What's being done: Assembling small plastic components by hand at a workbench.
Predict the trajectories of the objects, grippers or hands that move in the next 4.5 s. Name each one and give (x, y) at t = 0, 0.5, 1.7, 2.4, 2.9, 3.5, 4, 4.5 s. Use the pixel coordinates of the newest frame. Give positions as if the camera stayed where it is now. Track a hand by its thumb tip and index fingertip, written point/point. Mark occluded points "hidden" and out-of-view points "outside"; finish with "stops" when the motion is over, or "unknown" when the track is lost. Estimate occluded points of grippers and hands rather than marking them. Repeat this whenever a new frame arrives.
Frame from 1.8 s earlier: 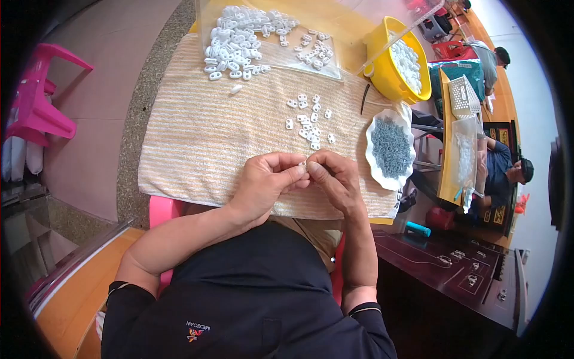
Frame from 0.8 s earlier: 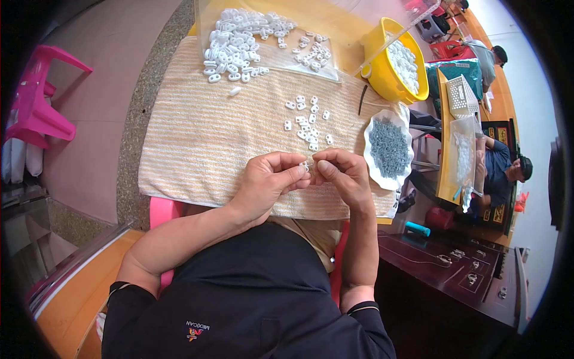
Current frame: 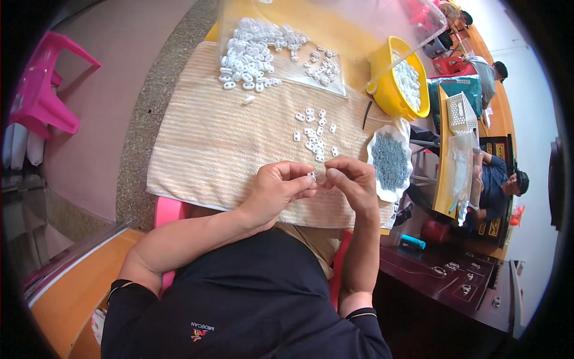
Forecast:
right hand: (330, 171)/(327, 166) (324, 123)/(325, 117) (328, 86)/(328, 83) (334, 138)/(335, 137) (329, 145)/(333, 143) (336, 141)/(337, 130) (328, 150)/(333, 146) (334, 165)/(333, 157)

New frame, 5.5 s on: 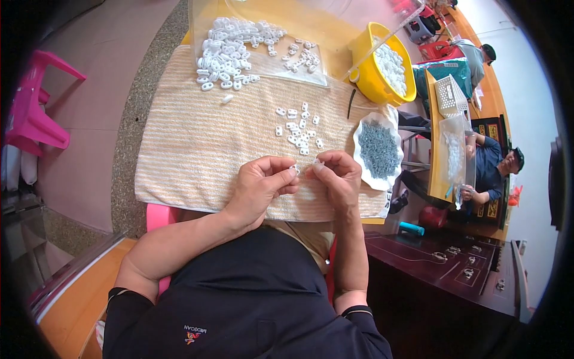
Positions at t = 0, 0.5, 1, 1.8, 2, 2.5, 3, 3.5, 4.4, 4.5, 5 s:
white oval plastic cord-lock shell: (317, 162) (319, 160) (318, 160) (312, 161) (311, 163) (310, 167) (308, 169) stops
right hand: (317, 166)/(319, 159) (320, 165)/(318, 150) (320, 164)/(315, 155) (314, 168)/(312, 152) (311, 171)/(310, 155) (313, 174)/(308, 156) (312, 176)/(306, 159) (311, 176)/(306, 160) stops

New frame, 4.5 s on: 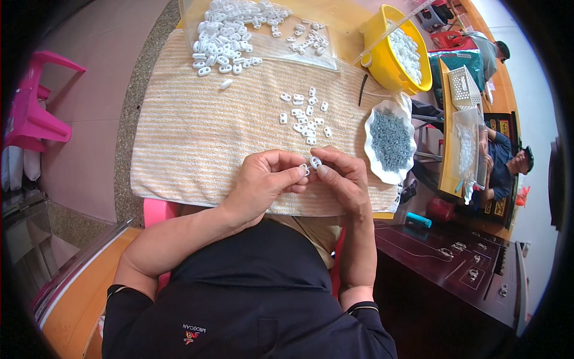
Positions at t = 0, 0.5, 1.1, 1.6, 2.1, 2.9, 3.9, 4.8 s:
white oval plastic cord-lock shell: (315, 162) (314, 165) (311, 166) (311, 167) (312, 168) (313, 167) (312, 178) hidden
right hand: (320, 169)/(312, 152) (317, 171)/(310, 154) (315, 171)/(308, 157) (315, 172)/(307, 158) (316, 172)/(309, 159) (317, 173)/(311, 157) (314, 187)/(309, 170) (422, 77)/(420, 73)

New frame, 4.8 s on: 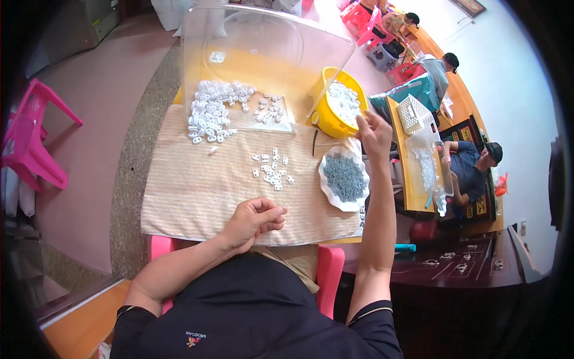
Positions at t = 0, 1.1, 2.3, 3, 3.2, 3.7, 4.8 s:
left hand: (278, 209)/(278, 211) (280, 205)/(280, 206) (272, 197)/(273, 198) (270, 201)/(272, 196) stops
right hand: (358, 119)/(357, 116) (282, 122)/(281, 119) (282, 170)/(283, 167) (284, 210)/(285, 200) (311, 197)/(313, 190) (338, 194)/(338, 192) (326, 192)/(330, 187)

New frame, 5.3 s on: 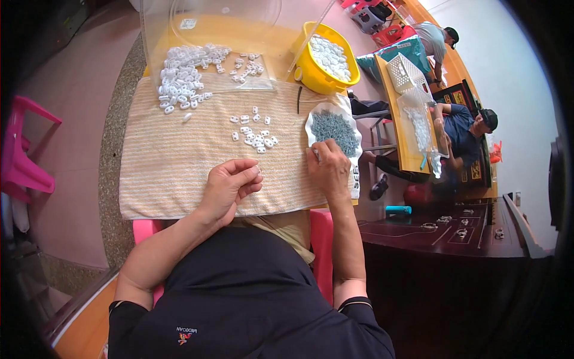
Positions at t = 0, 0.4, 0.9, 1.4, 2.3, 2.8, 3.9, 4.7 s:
small white two-hole plastic insert: (259, 169) (258, 168) (259, 169) (260, 169) (263, 173) (262, 174) (264, 179) (265, 180)
left hand: (255, 169)/(256, 166) (254, 169)/(256, 166) (254, 169)/(257, 166) (255, 169)/(257, 166) (258, 173)/(261, 168) (258, 173)/(262, 168) (262, 180)/(266, 175) (263, 181)/(266, 176)
right hand: (312, 149)/(316, 150) (315, 147)/(317, 146) (326, 144)/(327, 146) (325, 145)/(326, 144) (274, 173)/(271, 168) (270, 175)/(267, 172) (270, 178)/(268, 179) (269, 178)/(269, 182)

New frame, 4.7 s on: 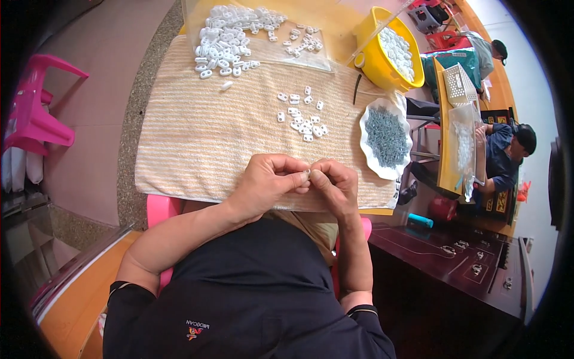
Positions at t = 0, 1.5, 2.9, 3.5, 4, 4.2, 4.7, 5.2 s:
white oval plastic cord-lock shell: (317, 132) (317, 132) (317, 132) (319, 160) stops
left hand: (305, 175)/(309, 169) (304, 169)/(305, 163) stops
right hand: (312, 172)/(310, 176) (330, 142)/(328, 132) (336, 154)/(335, 145) (320, 158)/(321, 152) (323, 162)/(317, 151) (323, 165)/(322, 152) (319, 170)/(316, 155) (319, 169)/(315, 156)

